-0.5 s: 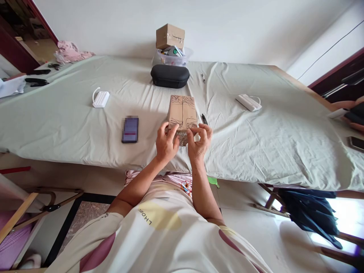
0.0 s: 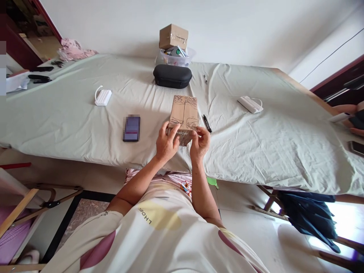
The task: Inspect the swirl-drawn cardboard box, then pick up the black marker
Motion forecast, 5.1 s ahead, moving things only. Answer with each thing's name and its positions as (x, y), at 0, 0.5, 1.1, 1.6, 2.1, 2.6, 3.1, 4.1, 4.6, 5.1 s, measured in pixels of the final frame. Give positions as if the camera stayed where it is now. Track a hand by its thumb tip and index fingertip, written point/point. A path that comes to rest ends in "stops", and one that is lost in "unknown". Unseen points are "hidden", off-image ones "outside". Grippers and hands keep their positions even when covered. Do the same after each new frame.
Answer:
left hand: (176, 136)/(177, 125) (169, 141)/(170, 133) (171, 135)/(162, 127) (173, 136)/(174, 128) (178, 139)/(174, 128) (188, 141)/(174, 129) (170, 126)/(171, 122) (170, 124)/(171, 121) stops
right hand: (195, 131)/(195, 129) (186, 143)/(189, 143) (195, 135)/(192, 136) (182, 135)/(178, 136) (190, 120)/(187, 118) (195, 111)/(194, 106) (201, 116)/(199, 114) (207, 127)/(209, 122) (209, 128)/(208, 124) unknown

